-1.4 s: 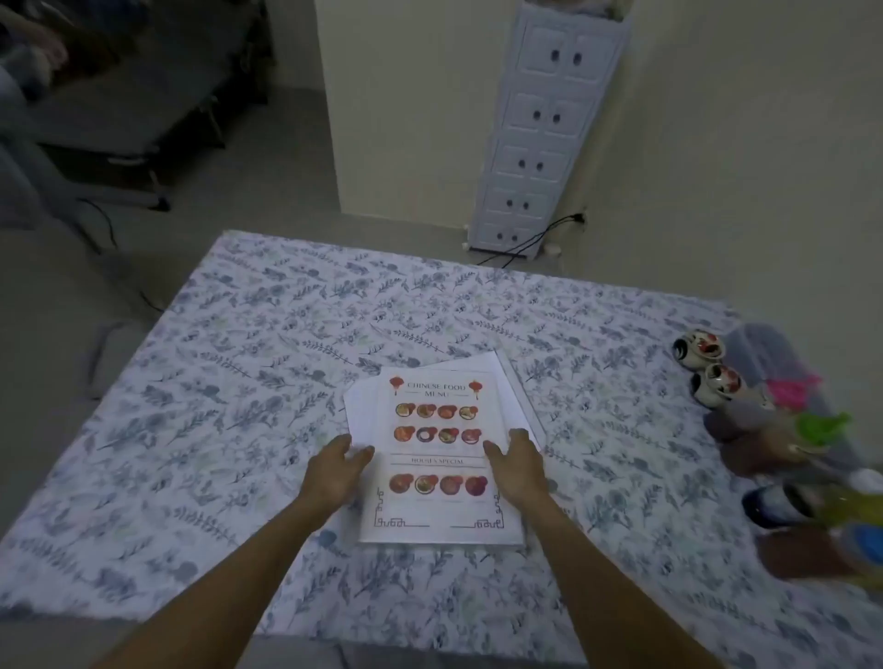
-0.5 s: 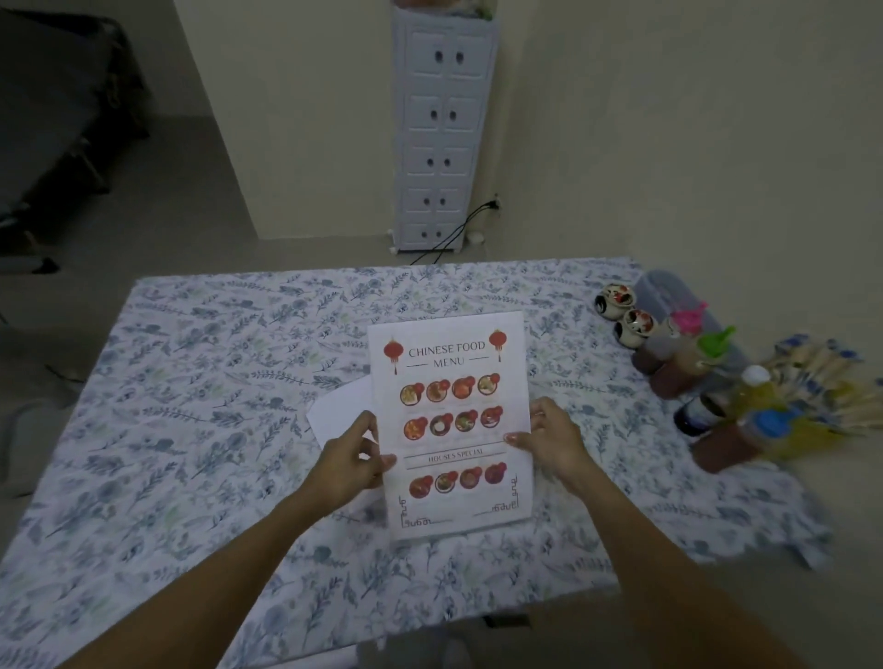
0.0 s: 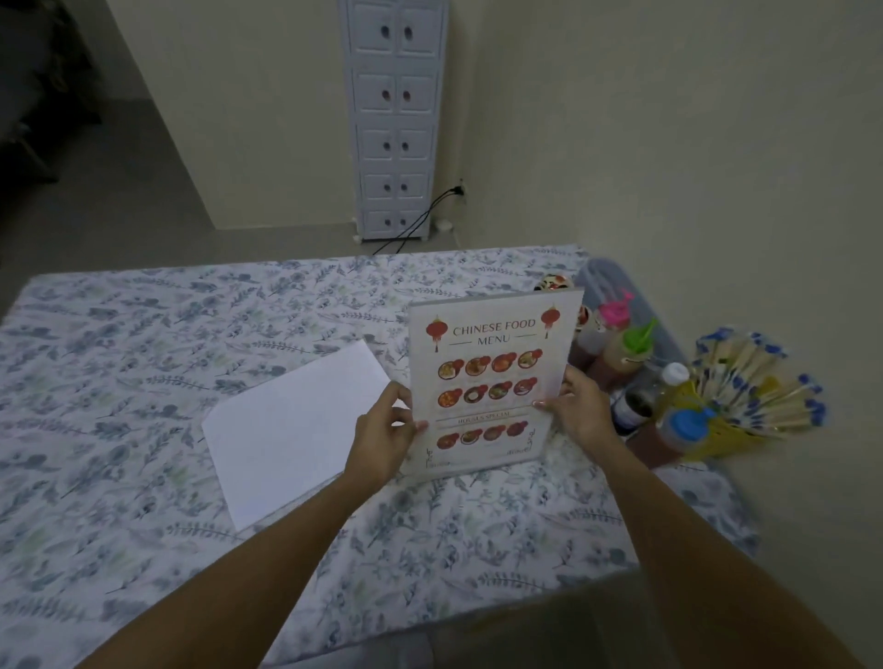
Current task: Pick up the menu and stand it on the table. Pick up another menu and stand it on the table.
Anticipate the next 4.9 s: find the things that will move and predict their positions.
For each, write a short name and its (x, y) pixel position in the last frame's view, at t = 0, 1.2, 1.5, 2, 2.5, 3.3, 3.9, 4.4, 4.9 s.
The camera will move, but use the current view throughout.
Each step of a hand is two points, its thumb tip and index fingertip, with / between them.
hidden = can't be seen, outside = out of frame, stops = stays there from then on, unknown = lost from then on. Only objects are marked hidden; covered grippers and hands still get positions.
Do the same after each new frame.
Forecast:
Thai food menu in clear stand: (297, 430) (297, 430) (297, 430) (345, 439) (341, 441) (306, 454) (277, 354) (232, 380) (219, 400)
left hand: (422, 418)/(411, 410) (350, 435)/(357, 421) (269, 423)/(275, 406) (255, 399)/(254, 378) (251, 394)/(252, 394) (221, 400)/(236, 389) (154, 365)/(165, 354) (99, 403)/(111, 395) (102, 431)/(117, 422)
right hand: (534, 406)/(540, 379) (464, 454)/(467, 445) (344, 465)/(355, 438) (294, 468)/(354, 462) (302, 477)/(353, 459) (329, 480)/(345, 446) (300, 361)/(296, 382) (276, 372)/(285, 385) (268, 392)/(260, 407)

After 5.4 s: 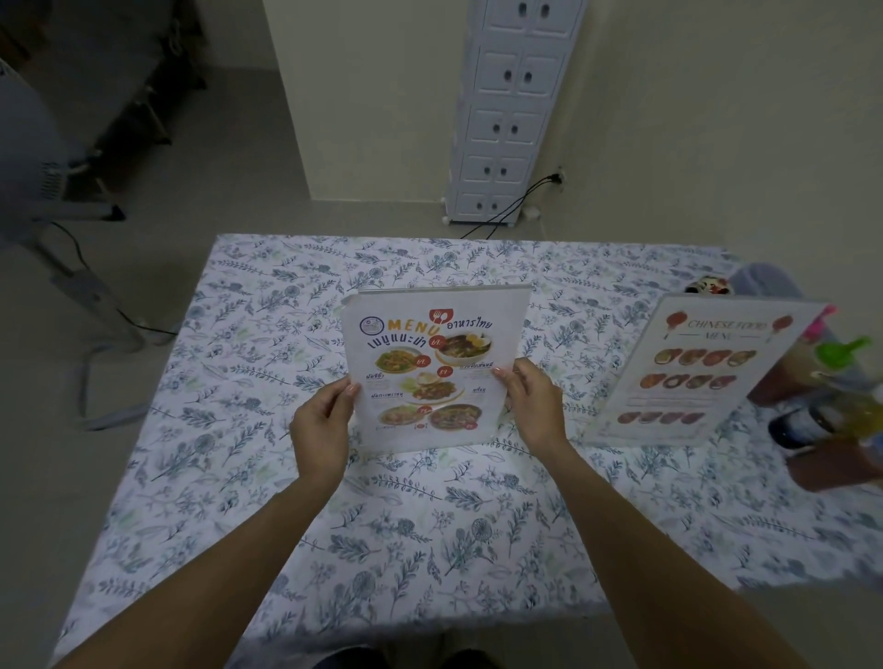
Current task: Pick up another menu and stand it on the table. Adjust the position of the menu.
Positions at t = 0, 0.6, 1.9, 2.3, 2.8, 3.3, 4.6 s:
Chinese food menu in clear stand: (694, 372) (694, 372) (689, 359) (694, 269) (739, 169) (719, 208) (719, 211)
left hand: (352, 387)/(355, 377) (490, 421)/(493, 410) (631, 370)/(634, 373) (641, 273)/(640, 275) (691, 183)/(693, 183) (684, 218)/(677, 220) (690, 245)/(651, 225)
right hand: (498, 369)/(504, 388) (605, 399)/(582, 409) (726, 372)/(726, 364) (741, 278)/(731, 276) (771, 181)/(767, 181) (748, 217)/(745, 217) (756, 242)/(768, 224)

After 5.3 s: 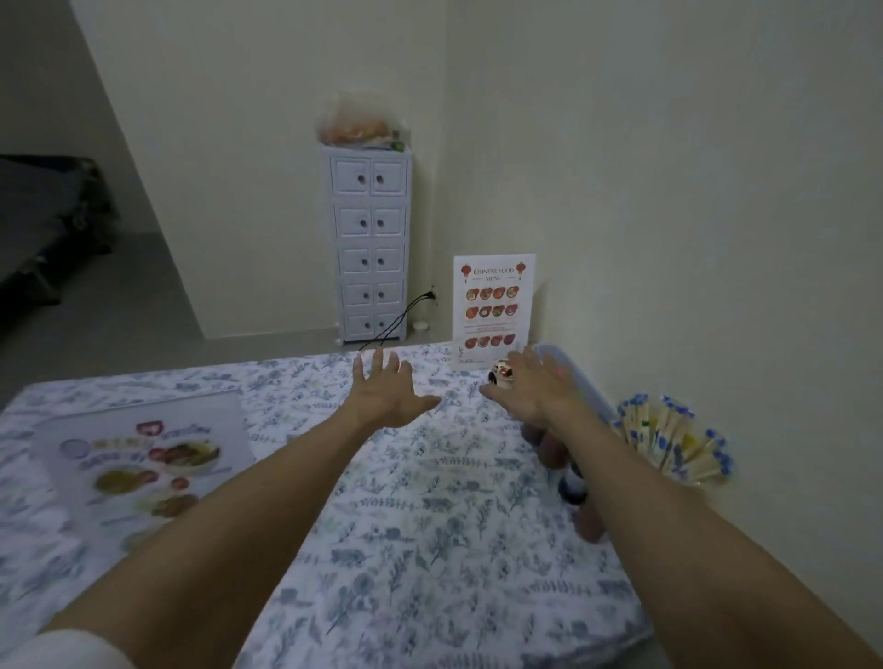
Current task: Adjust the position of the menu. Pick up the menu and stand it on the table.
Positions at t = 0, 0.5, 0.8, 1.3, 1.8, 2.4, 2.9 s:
Thai food menu in clear stand: (149, 472) (149, 472) (149, 472) (156, 486) (139, 477) (14, 366) (28, 333)
left hand: (436, 398)/(401, 360) (297, 505)/(260, 461) (145, 532)/(104, 497) (79, 511)/(55, 491) (49, 499)/(60, 500) outside outside
right hand: (476, 386)/(508, 356) (367, 475)/(404, 425) (264, 501)/(296, 462) (225, 478)/(248, 458) (215, 466)/(221, 467) (80, 360)/(85, 359) (85, 335)/(86, 330)

